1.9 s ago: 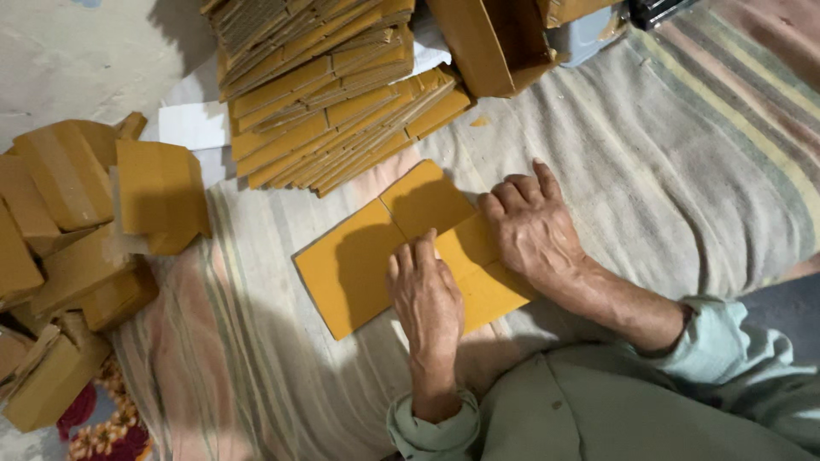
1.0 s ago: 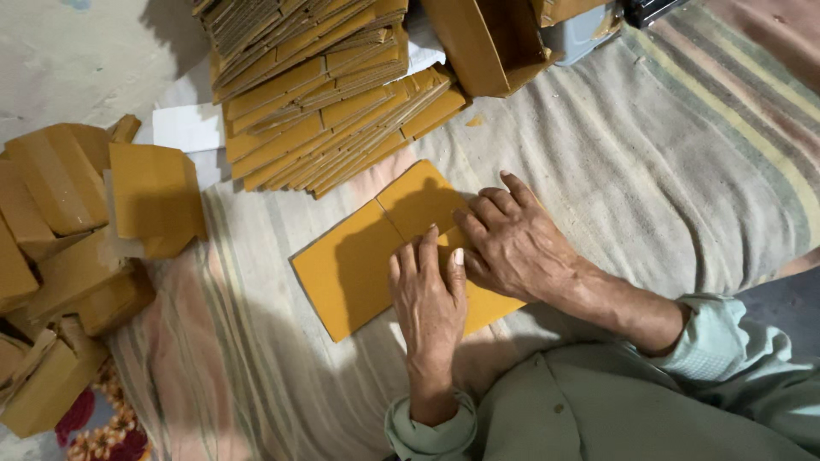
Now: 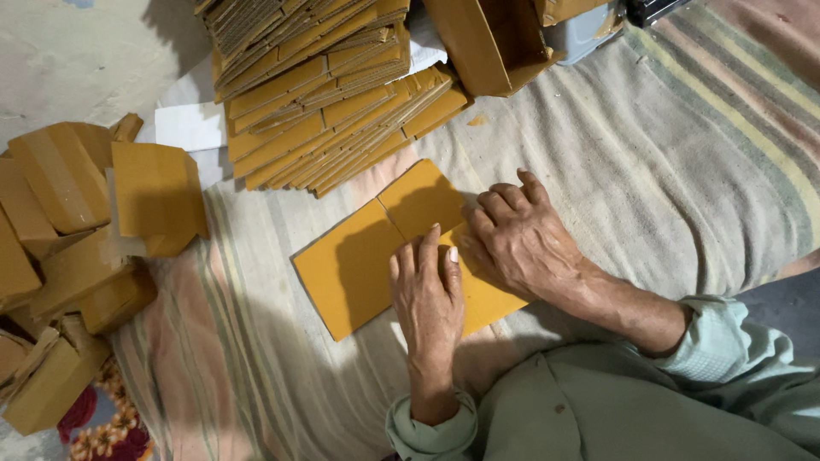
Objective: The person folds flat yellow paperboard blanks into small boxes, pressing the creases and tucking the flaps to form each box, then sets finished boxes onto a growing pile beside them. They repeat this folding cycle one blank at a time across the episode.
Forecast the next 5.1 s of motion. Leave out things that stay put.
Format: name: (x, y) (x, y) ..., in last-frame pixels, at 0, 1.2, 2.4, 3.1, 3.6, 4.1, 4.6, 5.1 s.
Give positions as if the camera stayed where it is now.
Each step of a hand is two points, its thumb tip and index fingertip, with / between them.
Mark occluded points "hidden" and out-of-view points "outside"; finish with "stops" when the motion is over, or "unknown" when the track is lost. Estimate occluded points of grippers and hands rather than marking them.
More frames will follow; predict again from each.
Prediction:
small yellow paperboard box: (475, 268) (482, 261) (478, 253) stops
left hand: (453, 250)/(434, 227) (445, 256)/(433, 221) (508, 315)/(468, 239) (500, 312)/(461, 238) (491, 314)/(434, 243) (493, 315)/(434, 243) (491, 309)/(431, 242) (504, 308)/(445, 241)
right hand: (466, 242)/(474, 205) (506, 322)/(470, 220) (504, 291)/(480, 213) (500, 295)/(470, 220) (519, 311)/(486, 208) (504, 319)/(485, 210) (481, 326)/(462, 235) (487, 320)/(472, 235)

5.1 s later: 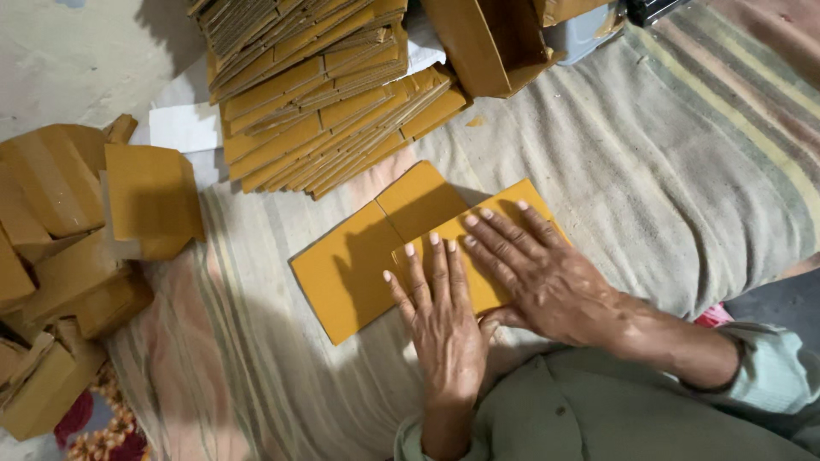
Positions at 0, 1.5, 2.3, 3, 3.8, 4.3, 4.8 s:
small yellow paperboard box: (482, 254) (478, 256) (482, 260) (477, 265) (478, 269) (483, 272) (484, 274)
left hand: (503, 311)/(444, 243) (456, 259)/(423, 223) (447, 263)/(424, 225) (441, 242)/(426, 235) (450, 247)/(436, 233) (447, 247)/(435, 237) (453, 247)/(440, 232)
right hand: (486, 323)/(471, 237) (475, 249)/(467, 196) (493, 227)/(488, 179) (476, 224)/(494, 206) (480, 234)/(476, 207) (476, 231)/(498, 218) (483, 231)/(498, 206)

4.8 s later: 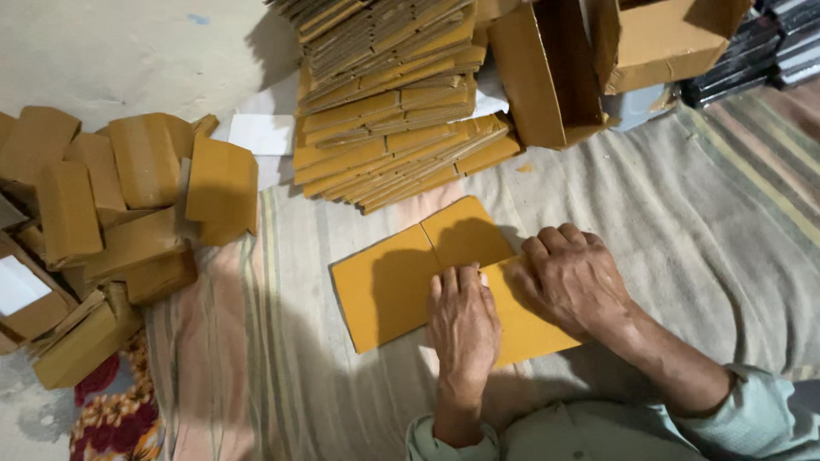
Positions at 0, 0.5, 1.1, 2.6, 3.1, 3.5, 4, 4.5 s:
left hand: (487, 280)/(476, 264) (487, 281)/(476, 261) (484, 279)/(475, 265) (486, 282)/(472, 264) (495, 280)/(472, 263) (486, 284)/(473, 264) (489, 284)/(473, 263) (507, 295)/(468, 262)
right hand: (518, 270)/(535, 250) (524, 262)/(534, 247) (516, 275)/(521, 237) (532, 274)/(527, 235) (525, 280)/(525, 235) (523, 286)/(529, 240) stops

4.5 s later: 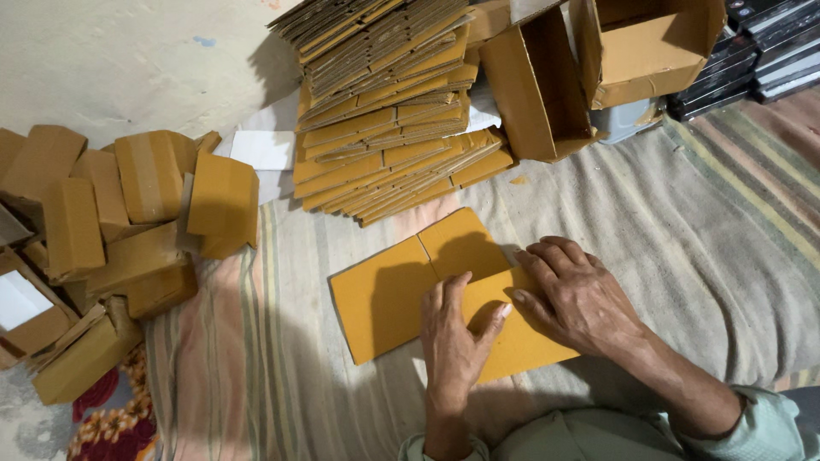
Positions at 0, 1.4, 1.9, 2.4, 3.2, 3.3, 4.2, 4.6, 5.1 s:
left hand: (504, 305)/(465, 273) (480, 297)/(465, 274) (476, 294)/(465, 273) (474, 295)/(465, 276) (467, 294)/(463, 277) (466, 294)/(463, 277) (498, 310)/(444, 272) (478, 311)/(447, 274) (485, 314)/(451, 275)
right hand: (517, 294)/(525, 252) (516, 295)/(525, 253) (534, 284)/(526, 247) (518, 291)/(526, 247) (511, 302)/(522, 246) (504, 317)/(516, 244) (513, 325)/(536, 249) (530, 306)/(533, 255) (532, 308)/(530, 257)

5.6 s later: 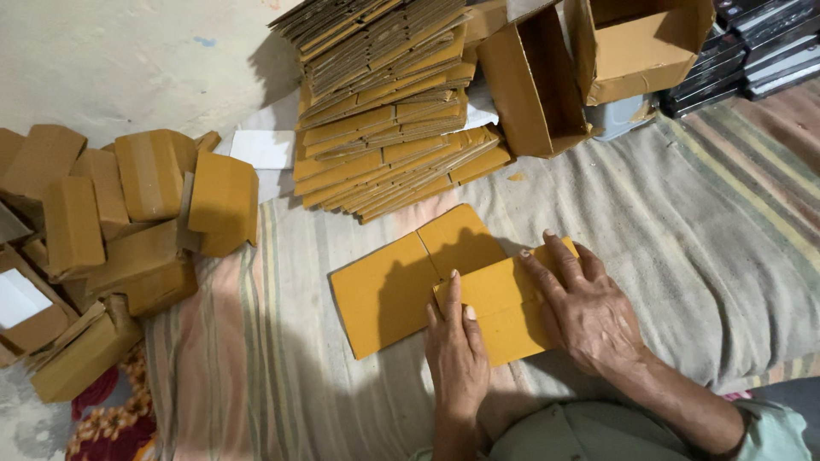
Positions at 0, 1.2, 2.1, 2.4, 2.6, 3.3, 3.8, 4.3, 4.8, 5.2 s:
small yellow paperboard box: (515, 305) (515, 305) (513, 306) (513, 309) (501, 306) (497, 304) (495, 310) (507, 305) (495, 316) (503, 315)
left hand: (472, 308)/(453, 272) (468, 309)/(454, 272) (478, 314)/(427, 283) (460, 325)/(440, 306) (465, 332)/(436, 296) (464, 332)/(413, 297) (466, 329)/(442, 294) (468, 346)/(431, 298) (489, 330)/(441, 291) (488, 290)/(464, 261)
right hand: (540, 301)/(527, 248) (546, 307)/(533, 252) (540, 299)/(556, 242) (561, 288)/(571, 254) (561, 307)/(552, 251) (553, 298)/(565, 249) (536, 286)/(538, 262) (459, 336)/(461, 277) (496, 304)/(507, 253) (517, 294)/(522, 248)

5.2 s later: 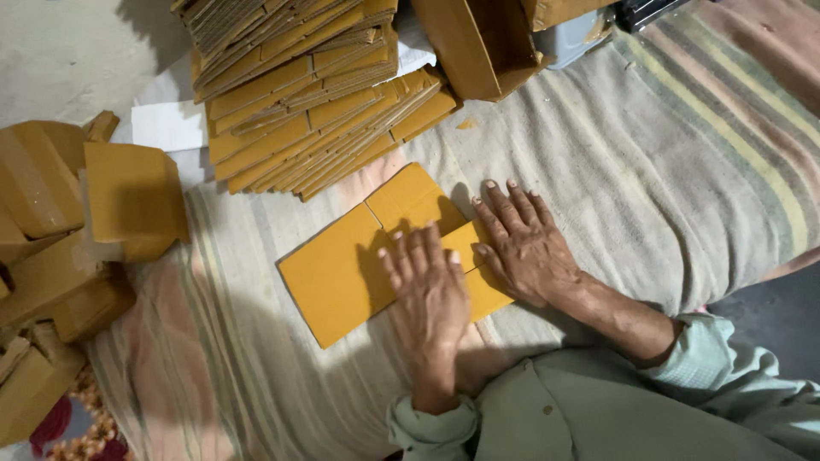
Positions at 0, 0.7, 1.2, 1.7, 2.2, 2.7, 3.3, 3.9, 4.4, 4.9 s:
left hand: (451, 251)/(422, 223) (467, 249)/(441, 217) (488, 240)/(457, 207) (453, 243)/(422, 221) (432, 252)/(415, 243) (434, 239)/(429, 250) (446, 239)/(439, 242) (447, 242)/(439, 246) (450, 246)/(441, 234) (446, 242)/(439, 241)
right hand: (481, 248)/(481, 199) (491, 243)/(484, 200) (494, 237)/(487, 194) (493, 238)/(488, 193) (488, 240)/(485, 195) (463, 236)/(471, 226) (456, 248)/(459, 232) stops

